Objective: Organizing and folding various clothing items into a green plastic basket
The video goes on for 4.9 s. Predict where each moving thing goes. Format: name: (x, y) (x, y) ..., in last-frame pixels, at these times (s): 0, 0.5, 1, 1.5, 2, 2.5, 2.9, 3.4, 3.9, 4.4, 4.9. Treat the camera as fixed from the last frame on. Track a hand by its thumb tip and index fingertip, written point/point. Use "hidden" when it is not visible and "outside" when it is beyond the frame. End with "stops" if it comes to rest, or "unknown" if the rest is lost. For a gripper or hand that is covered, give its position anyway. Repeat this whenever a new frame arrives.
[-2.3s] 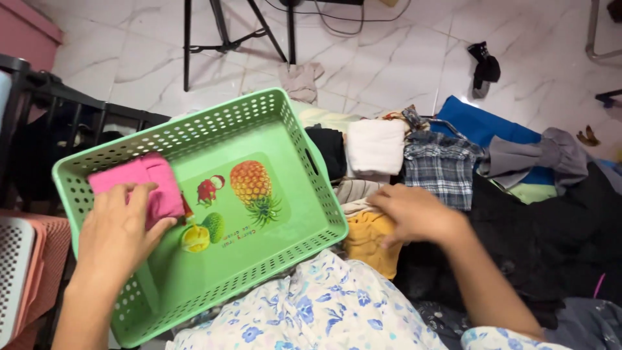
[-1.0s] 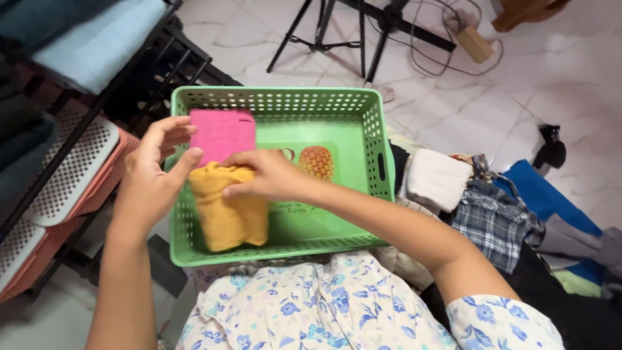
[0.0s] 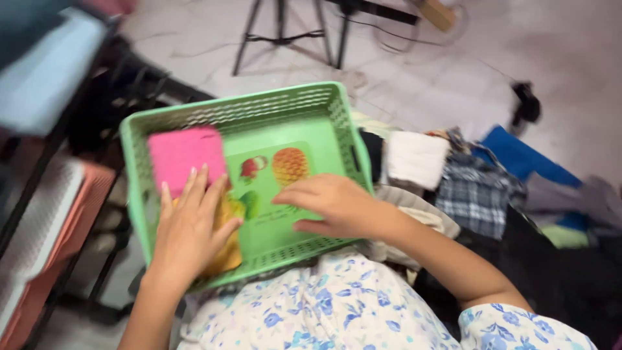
mustard yellow folded garment: (220, 238) (203, 240) stops
cream textured folded cloth: (397, 243) (398, 232) (386, 235) (397, 208) (202, 233) (184, 173) (178, 154) (184, 156) (182, 150) stops
beige striped folded garment: (420, 210) (420, 210) (420, 210) (420, 210) (420, 210) (420, 210) (420, 210) (420, 210) (420, 210) (418, 228) (281, 192)
left hand: (240, 221)/(224, 176) (312, 226)/(319, 180) (302, 222)/(306, 177) (277, 198)/(266, 147) (187, 216)/(173, 176) (172, 203)/(127, 158) (209, 178)/(170, 134) (217, 184)/(174, 124) (328, 227)/(329, 173) (319, 224)/(324, 178) (219, 217)/(195, 142)
right hand: (292, 227)/(276, 200) (400, 248)/(409, 209) (374, 249)/(380, 210) (402, 211)/(405, 179) (219, 224)/(216, 197) (206, 175)/(206, 153) (189, 148)/(203, 119) (230, 142)/(227, 101) (417, 200)/(415, 174) (416, 233)/(413, 219) (302, 193)/(298, 154)

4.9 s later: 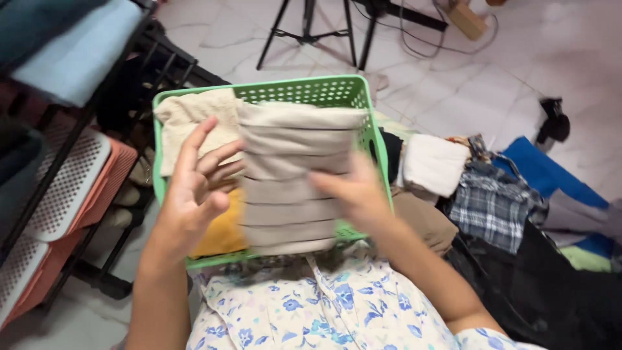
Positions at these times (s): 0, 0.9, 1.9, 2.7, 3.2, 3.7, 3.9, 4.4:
pink folded cloth: hidden hidden (86, 132) (160, 123) (185, 115) (201, 127) (195, 128) (201, 130)
cream textured folded cloth: (197, 126) (205, 129) (208, 125) (227, 126) (238, 131) (246, 134) stops
beige striped folded garment: (294, 177) (220, 217) (214, 208) stops
left hand: (233, 194)/(216, 122) (209, 215)/(172, 154) (82, 151)/(77, 145) (138, 147)/(132, 135) (171, 132)/(132, 99) (186, 144)/(156, 102) (193, 146)/(157, 88) (214, 153)/(192, 109)
right hand: (314, 182)/(313, 144) (217, 134)/(227, 111) (223, 132)/(235, 111) (212, 140)/(208, 137) (233, 127)/(240, 120) (226, 145)/(240, 97) (215, 153)/(192, 115) (235, 180)/(205, 128)

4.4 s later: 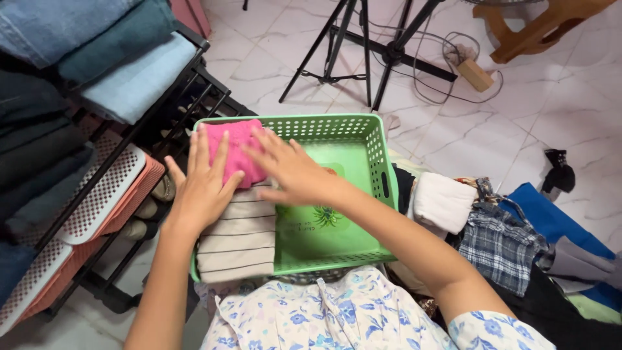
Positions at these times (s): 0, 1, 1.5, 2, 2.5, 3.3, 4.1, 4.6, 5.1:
brown folded garment: (428, 248) (428, 248) (428, 248) (422, 263) (449, 278) (446, 264) stops
off-white thick folded cloth: (444, 202) (444, 202) (444, 202) (444, 202) (444, 202) (478, 198) (297, 156) (291, 156) (291, 149)
left hand: (243, 174)/(228, 134) (219, 281)/(226, 186) (321, 244)/(333, 194) (314, 235)/(326, 192) (316, 233)/(327, 191) (264, 196)/(261, 156) (229, 179)/(218, 149) (270, 192)/(259, 154) (309, 202)/(318, 172)
right hand: (258, 201)/(238, 151) (296, 271)/(269, 255) (435, 223)/(430, 209) (415, 277)/(416, 249) (453, 276)/(456, 257) (478, 202)/(489, 182) (302, 150)/(309, 140) (306, 154)/(330, 144) (426, 198)/(468, 177)

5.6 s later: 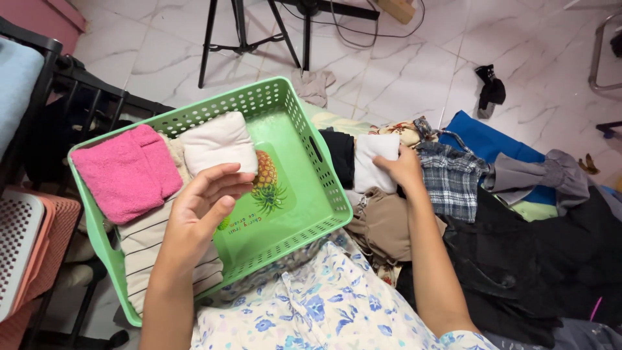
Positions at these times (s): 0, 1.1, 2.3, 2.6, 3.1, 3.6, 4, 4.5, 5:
white thin folded cloth: (376, 162) (240, 184) (229, 173) (231, 170) (234, 170) (194, 152) (203, 146) stops
left hand: (233, 198)/(237, 168) (232, 186)/(216, 158) (230, 184)/(200, 154) (233, 183)/(206, 153) (230, 180)/(206, 152) (195, 175)/(162, 148) (238, 185)/(207, 151) (227, 185)/(211, 155) (274, 202)/(277, 174)
right hand: (374, 160)/(388, 148) (252, 176)/(253, 147) (246, 173)/(247, 147) (246, 169)/(249, 145) (247, 169)/(250, 146) (217, 150)/(217, 119) (224, 148)/(227, 117) (337, 123)/(337, 109) (362, 164)/(371, 143)

